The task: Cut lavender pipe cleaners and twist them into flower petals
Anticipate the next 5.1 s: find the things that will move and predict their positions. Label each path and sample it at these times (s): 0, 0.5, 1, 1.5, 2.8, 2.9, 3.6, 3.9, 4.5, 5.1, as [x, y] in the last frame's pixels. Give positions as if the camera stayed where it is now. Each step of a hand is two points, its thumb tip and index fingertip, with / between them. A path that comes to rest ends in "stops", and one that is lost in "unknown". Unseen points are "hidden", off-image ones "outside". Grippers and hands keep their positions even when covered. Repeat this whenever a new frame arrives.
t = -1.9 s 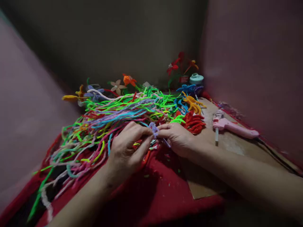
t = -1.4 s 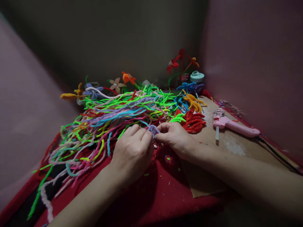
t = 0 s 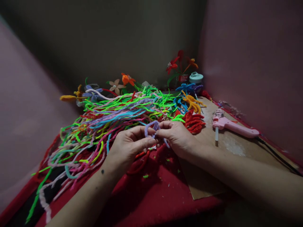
left hand: [157, 140]/[156, 135] [155, 141]/[153, 146] [155, 142]/[156, 143] [150, 143]/[156, 129] [154, 148]/[155, 144] [155, 144]/[155, 142] [155, 135]/[153, 142] [149, 131]/[147, 136] [151, 134]/[147, 137] [152, 136]/[148, 137]
right hand: [152, 134]/[154, 132] [152, 137]/[153, 136] [153, 136]/[154, 136] [152, 135]/[156, 136] [153, 130]/[155, 132] [152, 131]/[155, 134] [151, 128]/[158, 134] [150, 136]/[151, 141] [151, 128]/[155, 129] [151, 132]/[153, 134]

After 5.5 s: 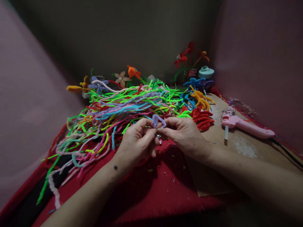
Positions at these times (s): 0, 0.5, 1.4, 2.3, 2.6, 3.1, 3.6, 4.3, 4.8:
lavender pipe cleaner petal: [158, 122] [155, 120] [162, 124] [158, 124] [156, 129] [155, 134] [156, 133] [156, 133] [156, 135]
left hand: [160, 130]/[158, 130] [157, 127]/[156, 124] [161, 130]/[158, 133] [159, 127]/[159, 125] [158, 129]/[158, 127] [160, 132]/[157, 132] [163, 136]/[160, 136] [160, 132]/[157, 136] [157, 130]/[159, 134]
right hand: [157, 129]/[157, 132] [160, 123]/[159, 132] [160, 119]/[165, 125] [154, 132]/[161, 135] [155, 136]/[159, 142] [154, 142]/[157, 145] [153, 145]/[161, 146] [154, 142]/[160, 142] [152, 142]/[162, 145]

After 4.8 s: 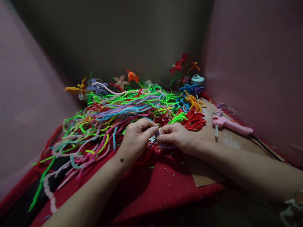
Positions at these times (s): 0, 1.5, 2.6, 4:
lavender pipe cleaner petal: [158, 133] [158, 133] [158, 126] [168, 110]
left hand: [158, 129]/[159, 132] [158, 131]/[158, 137] [152, 136]/[154, 139] [170, 139]/[166, 146]
right hand: [154, 139]/[163, 142] [152, 138]/[161, 145] [151, 132]/[160, 136] [163, 108]/[166, 113]

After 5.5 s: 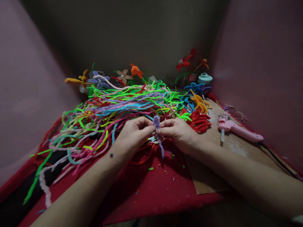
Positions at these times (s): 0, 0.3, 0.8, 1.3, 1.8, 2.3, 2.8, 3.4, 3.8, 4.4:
lavender pipe cleaner petal: [157, 125] [157, 126] [155, 130] [157, 137] [160, 123] [159, 123] [162, 122] [162, 123] [163, 119] [164, 119]
left hand: [158, 128]/[155, 131] [158, 129]/[155, 131] [160, 129]/[158, 130] [157, 127]/[156, 132] [157, 134]/[156, 131] [160, 127]/[157, 127] [160, 135]/[161, 135] [157, 131]/[155, 137] [157, 126]/[156, 130] [155, 131]/[156, 135]
right hand: [155, 133]/[159, 134] [154, 132]/[161, 135] [153, 135]/[158, 141] [154, 136]/[159, 141] [158, 123]/[161, 126] [158, 126]/[160, 128] [159, 129]/[166, 133] [158, 127]/[160, 132] [159, 126]/[165, 130] [159, 125]/[166, 131]

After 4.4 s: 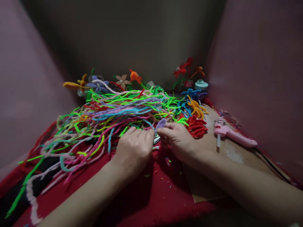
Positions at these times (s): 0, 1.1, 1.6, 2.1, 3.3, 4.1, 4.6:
lavender pipe cleaner petal: [161, 124] [166, 125] [168, 123] [179, 124] [176, 140] stops
bunch of multicolored pipe cleaners: [119, 113] [119, 113] [119, 113] [119, 113] [125, 99] [125, 98] [126, 105]
left hand: [152, 137]/[153, 141] [157, 147]/[159, 146] [164, 145]/[163, 139] [133, 120]/[135, 114] [129, 100]/[124, 101] [128, 101]/[124, 102] [128, 108]/[127, 103]
right hand: [156, 131]/[163, 136] [153, 133]/[158, 132] [156, 129]/[161, 132] [172, 128]/[181, 131] [176, 136]/[178, 143] [179, 133]/[179, 140] [177, 134]/[178, 141]

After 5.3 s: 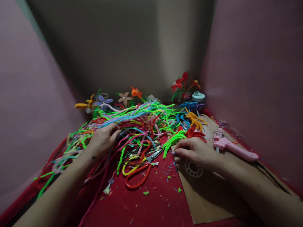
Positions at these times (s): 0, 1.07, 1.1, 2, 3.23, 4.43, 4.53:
lavender pipe cleaner petal: [174, 153] hidden hidden [186, 155] [186, 155] hidden hidden
pinkish-purple pipe cleaner: hidden hidden hidden hidden [194, 129] [132, 131] [131, 136]
bunch of multicolored pipe cleaners: [126, 121] [123, 123] [123, 123] [117, 125] stops
left hand: [120, 132]/[121, 133] [112, 132]/[114, 133] [113, 132]/[115, 133] [140, 150]/[143, 150] [144, 144]/[149, 145] [112, 138]/[115, 140] [115, 138]/[116, 141]
right hand: [175, 151]/[175, 156] [165, 150]/[163, 154] [162, 149]/[159, 151] unknown

